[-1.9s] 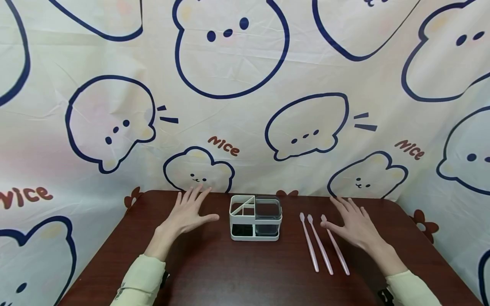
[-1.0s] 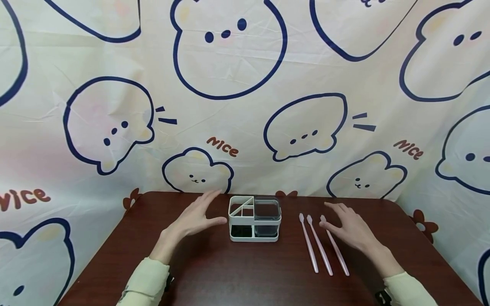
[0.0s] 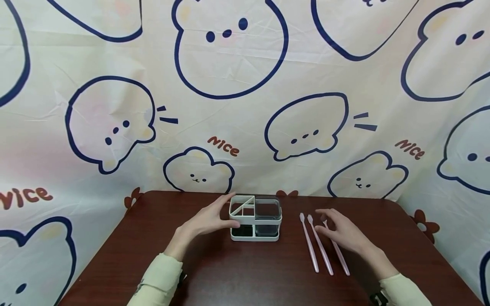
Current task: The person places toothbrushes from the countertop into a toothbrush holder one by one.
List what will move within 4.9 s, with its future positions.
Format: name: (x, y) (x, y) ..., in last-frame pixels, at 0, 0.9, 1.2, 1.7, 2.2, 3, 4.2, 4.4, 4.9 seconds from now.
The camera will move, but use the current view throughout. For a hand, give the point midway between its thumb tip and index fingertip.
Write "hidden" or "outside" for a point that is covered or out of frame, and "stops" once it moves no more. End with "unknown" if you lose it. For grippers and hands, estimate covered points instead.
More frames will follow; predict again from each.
pink toothbrush: (337, 247) (337, 247) (337, 247) (337, 247) (336, 245) (336, 245) (331, 221) (327, 214) (316, 203)
right hand: (311, 219) (309, 223) (314, 225) (320, 227) (323, 232) (321, 234) (320, 208) (318, 203) (306, 193)

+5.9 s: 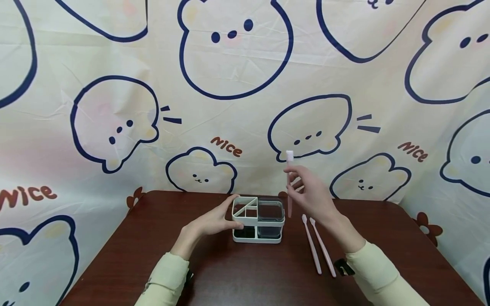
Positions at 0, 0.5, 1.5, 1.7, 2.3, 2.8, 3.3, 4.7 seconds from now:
pink toothbrush: (289, 185) (274, 181) (257, 189) (257, 194) (253, 209) (254, 210) (248, 210) (248, 210)
right hand: (281, 179) (266, 176) (248, 184) (248, 188) (244, 201) (244, 205) (250, 204) (286, 211)

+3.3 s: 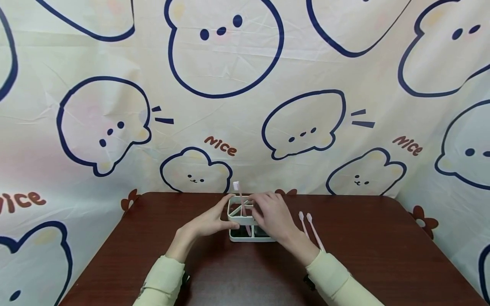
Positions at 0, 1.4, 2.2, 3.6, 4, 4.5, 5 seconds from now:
right hand: (245, 204) (281, 209) (295, 225) (306, 232) (305, 235) (307, 234) (308, 223)

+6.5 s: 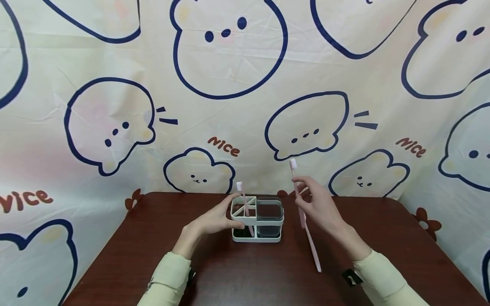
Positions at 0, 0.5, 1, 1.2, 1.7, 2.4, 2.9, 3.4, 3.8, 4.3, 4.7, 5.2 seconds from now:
pink toothbrush: (298, 194) (285, 186) (272, 179) (266, 179) (255, 183) (251, 195) (251, 205) (252, 210) stops
right hand: (289, 188) (277, 181) (265, 176) (258, 176) (248, 179) (244, 191) (243, 198) (246, 206) (248, 207) (260, 204) (277, 203) (286, 208)

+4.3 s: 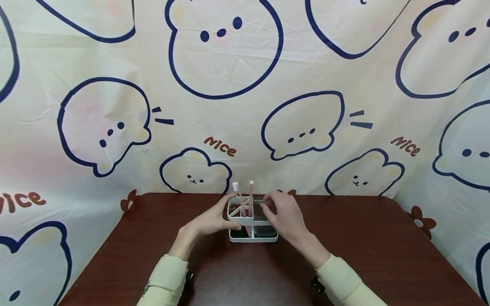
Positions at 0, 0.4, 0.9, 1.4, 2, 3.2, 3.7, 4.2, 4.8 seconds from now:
pink toothbrush: (309, 244) (309, 244) (309, 244) (309, 244) (309, 244) (308, 242) (311, 238) (309, 230) (306, 222)
right hand: (257, 203) (274, 203) (283, 207) (290, 218) (295, 226) (296, 234) (299, 228) (299, 221) (298, 213)

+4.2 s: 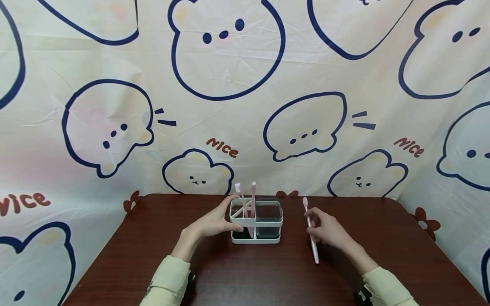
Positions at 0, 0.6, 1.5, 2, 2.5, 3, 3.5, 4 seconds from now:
pink toothbrush: (312, 231) (309, 223) (299, 204) (293, 199) (285, 192) (274, 186) (265, 186) (258, 192)
right hand: (301, 222) (300, 214) (290, 198) (284, 192) (276, 187) (266, 184) (257, 184) (250, 187)

